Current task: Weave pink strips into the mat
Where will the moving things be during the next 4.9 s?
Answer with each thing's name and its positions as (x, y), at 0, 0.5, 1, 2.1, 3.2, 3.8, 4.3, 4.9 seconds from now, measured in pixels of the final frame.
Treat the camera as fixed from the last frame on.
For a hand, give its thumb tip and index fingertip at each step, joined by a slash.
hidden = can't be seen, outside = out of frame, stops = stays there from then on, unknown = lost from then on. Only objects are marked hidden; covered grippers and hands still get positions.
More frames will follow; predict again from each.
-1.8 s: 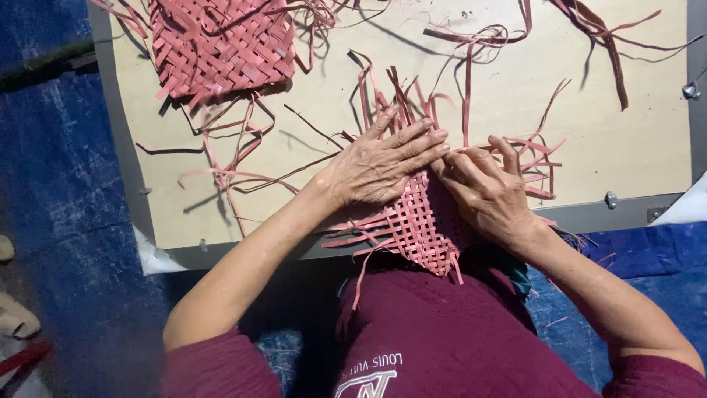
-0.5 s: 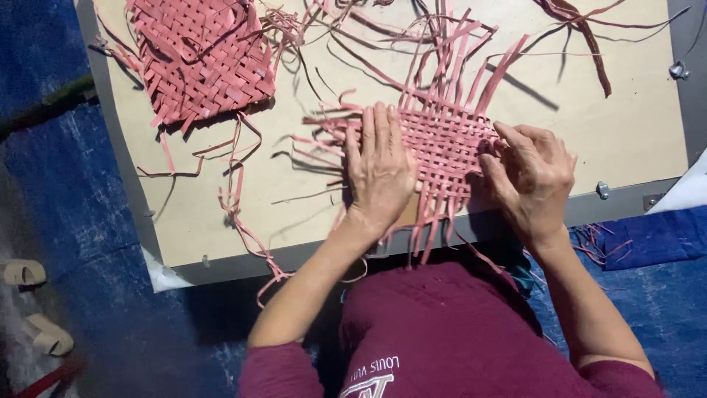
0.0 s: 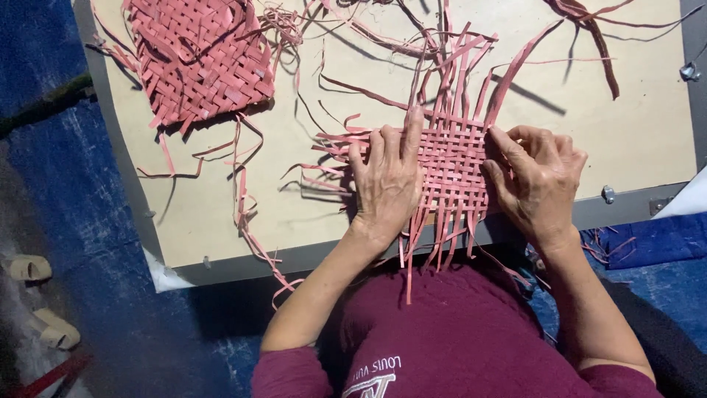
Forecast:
partly woven pink mat with loose strip ends: (444, 168) (446, 168) (445, 170) (443, 183) (439, 178) (436, 178) stops
left hand: (410, 161)/(414, 109) (415, 161)/(438, 111) (412, 157)/(414, 107) (410, 165)/(421, 132) (404, 179)/(386, 138) (393, 142)/(392, 143) (373, 153)/(368, 146) (399, 153)/(362, 137)
right hand: (484, 162)/(492, 129) (492, 166)/(483, 119) (493, 167)/(481, 125) (488, 162)/(464, 144) (436, 136)/(423, 127) (427, 127)/(412, 124) (417, 135)/(388, 131) (415, 141)/(388, 136)

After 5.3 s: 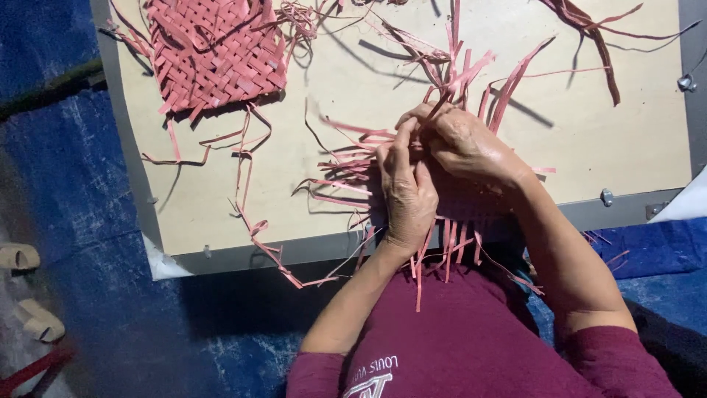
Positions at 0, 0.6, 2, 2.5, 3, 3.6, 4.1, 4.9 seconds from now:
partly woven pink mat with loose strip ends: (446, 180) (446, 181) (443, 180) (447, 183) (446, 183) (448, 181) (455, 178) (464, 186)
left hand: (417, 166)/(410, 120) (429, 167)/(424, 153) (402, 188)/(385, 151) (408, 181)/(390, 146) (409, 182)/(396, 147) (420, 164)/(428, 128) (448, 135)/(454, 119) (429, 161)/(463, 136)
right hand: (430, 142)/(410, 133) (420, 139)/(392, 134) (434, 142)/(402, 145) (434, 160)/(423, 156) (439, 163)/(411, 135) (434, 159)/(422, 149) (449, 180)/(440, 172) (519, 117)/(523, 93)

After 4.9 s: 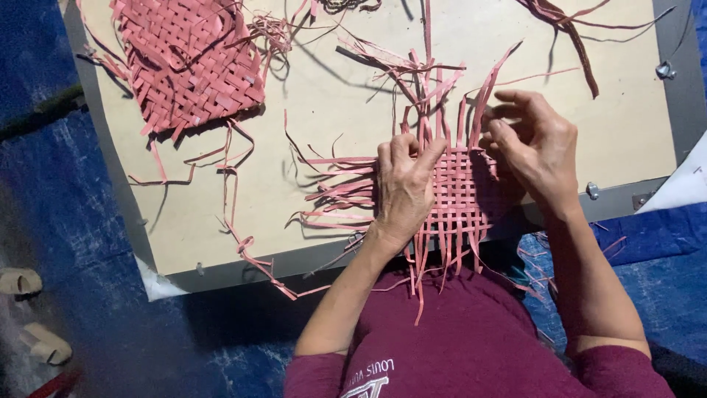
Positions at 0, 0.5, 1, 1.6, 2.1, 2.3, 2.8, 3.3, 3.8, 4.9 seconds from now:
partly woven pink mat with loose strip ends: (446, 189) (445, 190) (449, 191) (445, 191) (441, 192) (443, 192) (434, 192) stops
left hand: (410, 166)/(441, 140) (458, 175)/(442, 152) (467, 177)/(444, 148) (418, 176)/(418, 188) (464, 181)/(438, 149) (456, 177)/(444, 149) (371, 161)/(381, 148) (388, 190)/(394, 166) (389, 180)/(396, 159) (396, 179)/(389, 151)
right hand: (492, 120)/(494, 96) (471, 127)/(473, 122) (516, 75)/(523, 45) (443, 74)/(444, 30) unknown

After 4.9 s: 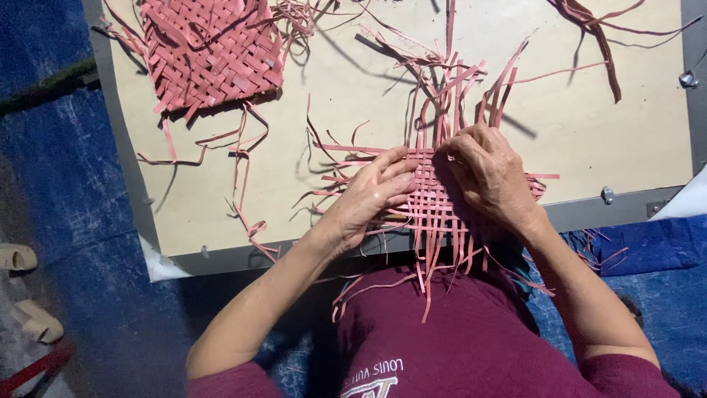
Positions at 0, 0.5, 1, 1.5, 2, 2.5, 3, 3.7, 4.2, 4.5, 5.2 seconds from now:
left hand: (413, 175)/(405, 148) (414, 178)/(408, 151) (402, 174)/(397, 149) (402, 180)/(402, 151) (416, 190)/(410, 148) (408, 152)/(415, 124) (414, 147)/(417, 137) (410, 150)/(415, 144) (406, 154)/(417, 155) (406, 159)/(420, 155) (405, 159)/(410, 153)
right hand: (452, 160)/(442, 148) (451, 159)/(441, 148) (451, 159)/(442, 149) (445, 167)/(423, 140) (441, 170)/(412, 140) (449, 169)/(419, 139) (457, 166)/(441, 143) (430, 160)/(432, 125) (446, 153)/(440, 148) (445, 154)/(437, 149) (449, 151)/(439, 148)

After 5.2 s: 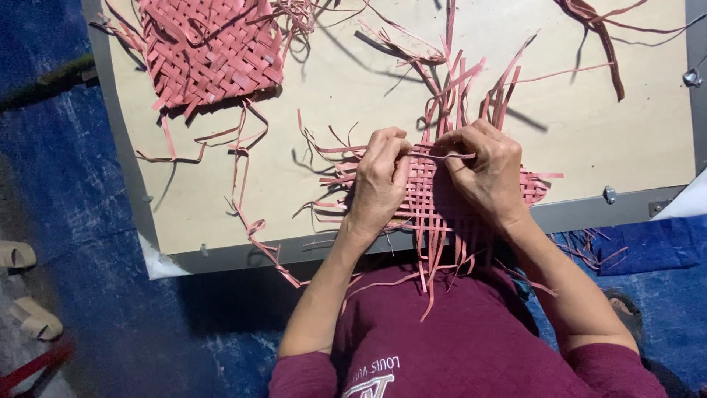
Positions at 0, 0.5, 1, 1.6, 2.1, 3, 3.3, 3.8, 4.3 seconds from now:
left hand: (405, 156)/(411, 150) (412, 159)/(417, 133) (411, 160)/(421, 140) (407, 162)/(417, 146) (491, 174)/(455, 178) (465, 147)/(453, 157) (469, 145)/(457, 155) (485, 107)/(488, 87) (495, 98)/(496, 102)
right hand: (450, 148)/(440, 145) (526, 130)/(526, 108) (502, 144)/(516, 119) (495, 141)/(501, 139) (483, 144)/(500, 152) (510, 149)/(492, 149) (497, 141)/(497, 155) (492, 145)/(494, 139) (490, 138)/(494, 137)

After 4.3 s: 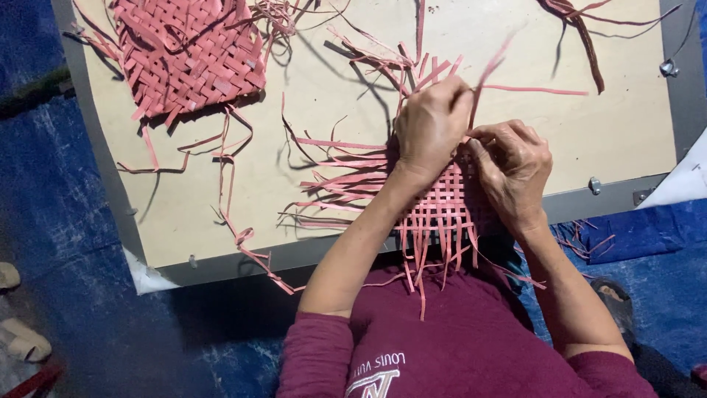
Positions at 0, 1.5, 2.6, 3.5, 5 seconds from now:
left hand: (468, 99)/(470, 102) (467, 137)/(478, 136) (435, 140)/(433, 138) (439, 139)/(434, 126) (429, 105)/(418, 106)
right hand: (466, 138)/(469, 138) (471, 152)/(470, 149) (460, 152)/(461, 138) (466, 152)/(453, 144) (435, 144)/(436, 139)

